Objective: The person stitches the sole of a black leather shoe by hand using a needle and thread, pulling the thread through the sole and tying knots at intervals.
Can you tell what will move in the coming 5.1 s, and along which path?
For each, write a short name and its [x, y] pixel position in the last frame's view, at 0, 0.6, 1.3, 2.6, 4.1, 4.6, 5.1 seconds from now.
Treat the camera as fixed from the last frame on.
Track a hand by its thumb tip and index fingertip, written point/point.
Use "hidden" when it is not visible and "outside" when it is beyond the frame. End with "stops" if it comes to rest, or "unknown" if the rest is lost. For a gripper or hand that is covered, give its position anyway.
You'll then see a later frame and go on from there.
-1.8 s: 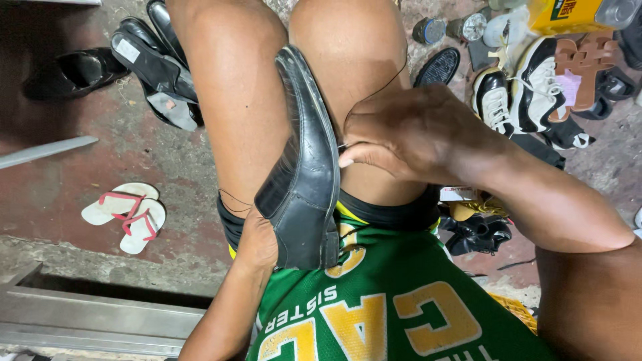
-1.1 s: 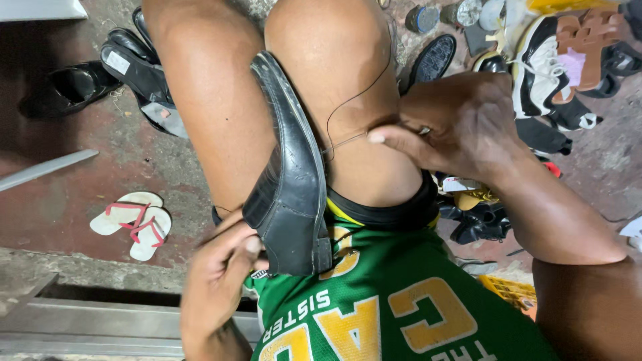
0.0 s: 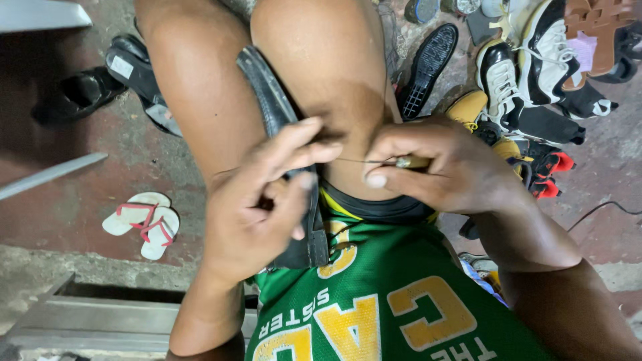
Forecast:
black leather shoe: [293, 170] [300, 165] [297, 162] [303, 154] [303, 156] [296, 157] [296, 160]
stitching awl: [403, 161] [400, 159] [395, 156] [386, 120] [371, 141] [358, 139] [387, 124]
black thread: [346, 159] [354, 112] [345, 131] [325, 125] [232, 198] [218, 179] [348, 134]
left hand: [308, 186]/[296, 124] [364, 217]/[284, 107] [279, 211]/[239, 170] [232, 220]/[227, 216] [276, 210]/[281, 204] [254, 197]/[259, 206] [179, 236]/[196, 241]
right hand: [366, 183]/[368, 170] [516, 48]/[524, 26] [392, 150]/[373, 111] [367, 142]/[373, 80] [353, 172]/[353, 81] [336, 165]/[337, 127] [362, 138]/[368, 130]

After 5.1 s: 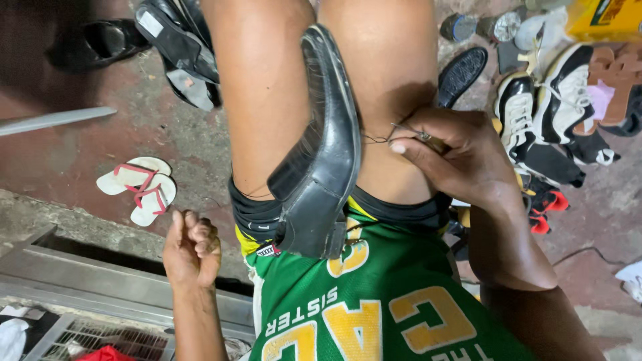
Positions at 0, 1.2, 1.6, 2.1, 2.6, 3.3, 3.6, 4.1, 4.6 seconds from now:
black leather shoe: [323, 155] [325, 153] [316, 173] [320, 173] [324, 165] [293, 167] [298, 177] [299, 164] [310, 164]
stitching awl: [421, 136] [453, 125] [427, 130] [399, 135] [374, 139] [410, 170] [380, 206] [399, 183] [395, 143]
black thread: [375, 138] [404, 118] [387, 93] [387, 99] [404, 94] [389, 134] stops
left hand: [175, 211]/[192, 220] [290, 204]/[293, 186] [304, 202]/[322, 194] [306, 220]/[322, 215] [335, 249]/[330, 177] [237, 222]/[282, 158] [238, 232]/[293, 172] [270, 234]/[296, 175] [320, 234]/[320, 185]
right hand: [394, 145]/[401, 139] [456, 101]/[446, 115] [314, 153]/[339, 152] [313, 143]/[342, 155] [331, 133]/[354, 140] [401, 162]/[389, 140] [350, 194]/[331, 177] [370, 176]/[348, 153] [374, 144]/[353, 136]

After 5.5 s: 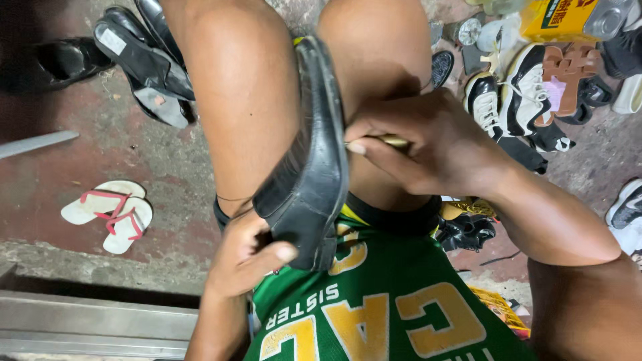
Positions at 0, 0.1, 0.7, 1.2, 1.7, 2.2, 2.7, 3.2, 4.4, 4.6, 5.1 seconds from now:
black leather shoe: [313, 165] [322, 164] [341, 157] [321, 160] [313, 164] [316, 166] [310, 160] [307, 167] [375, 167] [371, 148] [374, 156]
stitching awl: [389, 141] [405, 142] [434, 136] [410, 142] hidden hidden hidden [361, 144] [415, 153] [434, 163] [396, 132]
black thread: [233, 199] [232, 198] [229, 194] [227, 191] [231, 192] [235, 196] [234, 191] [236, 198] [387, 171] [389, 158] [383, 141]
left hand: [287, 243]/[291, 207] [215, 228]/[231, 232] [274, 202]/[258, 186] [262, 204]/[272, 213] [304, 197]/[317, 176] [308, 192]/[325, 168] [304, 193]/[322, 169] [289, 203]/[296, 181] [370, 140]/[372, 130] [364, 162]/[379, 114] [399, 188]/[395, 81]
right hand: [357, 146]/[356, 144] [375, 148]/[371, 144] [407, 137]/[400, 130] [393, 148]/[376, 138] [386, 153]/[371, 147] [382, 164]/[374, 150] [372, 158]/[373, 145] [368, 164]/[406, 133] [381, 186]/[379, 139] [397, 180]/[400, 166] [411, 124]/[423, 119]

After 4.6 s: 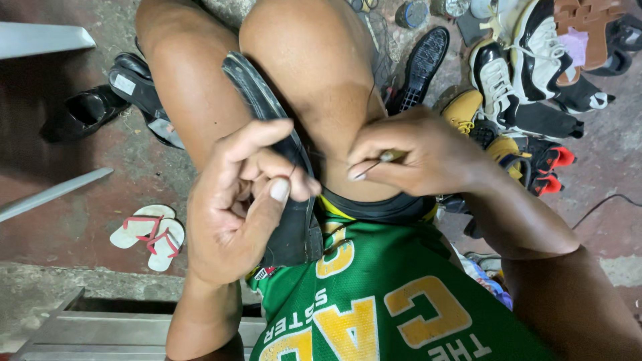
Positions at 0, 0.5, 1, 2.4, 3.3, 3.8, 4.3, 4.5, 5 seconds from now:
black leather shoe: [289, 155] [300, 162] [296, 165] [279, 167] [286, 176] [286, 174] [272, 177] [277, 175] [278, 163]
stitching awl: [387, 156] [346, 131] hidden [331, 128] [340, 141] [359, 113] [337, 117] [330, 118] [313, 121]
black thread: [326, 160] [321, 144] [351, 120] [240, 214] [319, 131] [325, 134] [322, 96] [329, 94] [336, 80]
left hand: [287, 169]/[286, 124] [344, 187]/[291, 92] [344, 194]/[276, 101] [211, 244]/[202, 254] [269, 201]/[278, 200] [272, 220]/[280, 195] [287, 215]/[298, 203] [291, 222]/[299, 214] [323, 252]/[306, 183]
right hand: [353, 178]/[353, 164] [360, 121]/[369, 115] [511, 32]/[511, 30] [300, 173]/[304, 106] [318, 185]/[303, 105] [326, 124]/[338, 127] [253, 156]/[274, 156] [255, 152]/[277, 154] [282, 121]/[297, 129]

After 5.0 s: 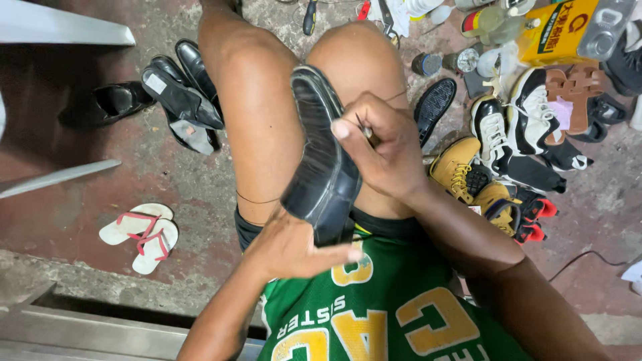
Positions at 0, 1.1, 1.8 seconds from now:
black leather shoe: [323, 165] [299, 201] [303, 197]
stitching awl: [366, 130] [374, 208] [376, 166]
black thread: [393, 97] [373, 124] [373, 124]
left hand: [354, 255]/[340, 189] [247, 270]/[285, 213] [307, 264]/[312, 220]
right hand: [339, 126]/[349, 136] [362, 201]/[337, 182] [373, 168]/[349, 159]

